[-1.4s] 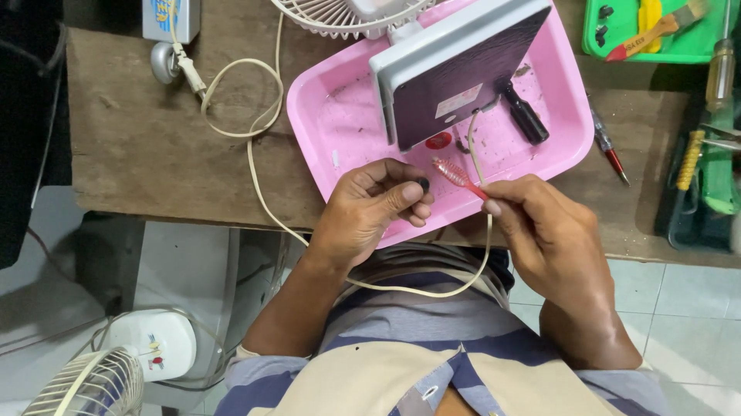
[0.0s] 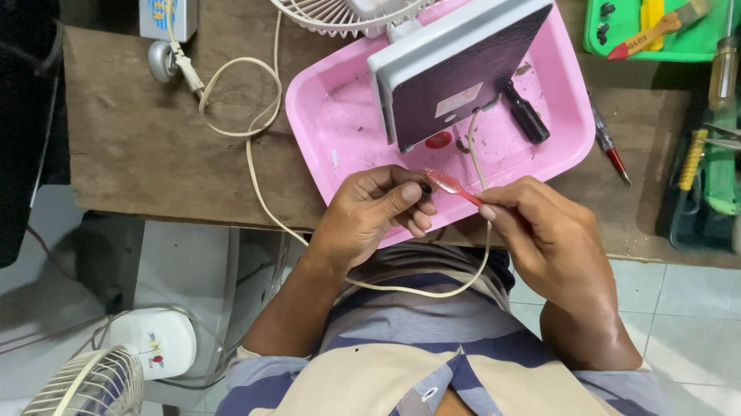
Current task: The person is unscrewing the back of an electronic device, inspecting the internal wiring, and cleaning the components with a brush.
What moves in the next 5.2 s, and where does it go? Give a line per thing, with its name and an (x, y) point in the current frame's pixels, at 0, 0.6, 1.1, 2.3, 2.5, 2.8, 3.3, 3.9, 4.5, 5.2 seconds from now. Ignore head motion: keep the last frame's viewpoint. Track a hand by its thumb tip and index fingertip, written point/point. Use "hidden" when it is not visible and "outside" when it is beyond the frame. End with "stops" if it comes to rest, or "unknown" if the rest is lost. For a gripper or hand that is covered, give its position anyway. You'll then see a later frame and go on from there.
red toothbrush: (461, 192) (489, 188) (468, 192) (455, 188) (467, 181) (455, 194) (456, 193) (454, 189) (452, 193) (448, 192)
small black round part: (424, 188) (442, 203) (444, 205) (424, 184) stops
left hand: (416, 191)/(429, 185) (434, 200)/(448, 201) (435, 203)/(452, 194) (419, 187)/(431, 179) (419, 188)/(428, 181) (421, 189)/(433, 183) (419, 187)/(431, 183) (418, 186)/(426, 179) stops
right hand: (486, 208)/(481, 199) (454, 217)/(481, 224) (440, 212)/(483, 228) (467, 201)/(465, 191) (480, 197)/(476, 187) (468, 208)/(462, 197) (469, 207)/(463, 196) (465, 202)/(463, 193) (465, 207)/(457, 197) (460, 203)/(451, 195)

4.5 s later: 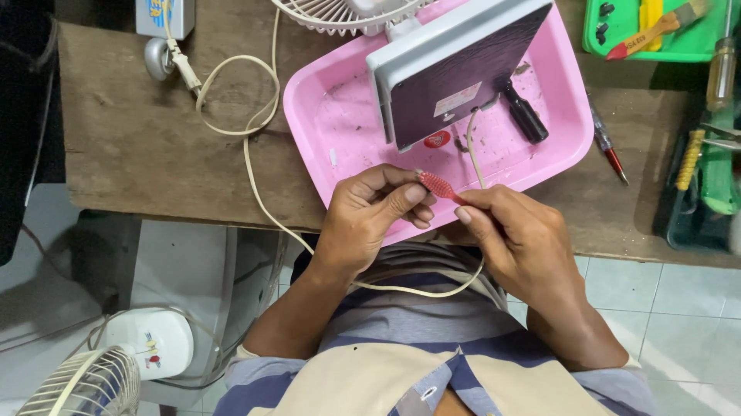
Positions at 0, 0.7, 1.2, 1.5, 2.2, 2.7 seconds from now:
red toothbrush: (452, 194) (448, 193) (456, 189) (463, 185) (473, 183) (453, 195)
right hand: (465, 208)/(457, 198) (459, 204)/(450, 196) (465, 203)/(459, 192) (471, 202)/(467, 191) (482, 196)/(475, 189) (465, 208)/(461, 195)

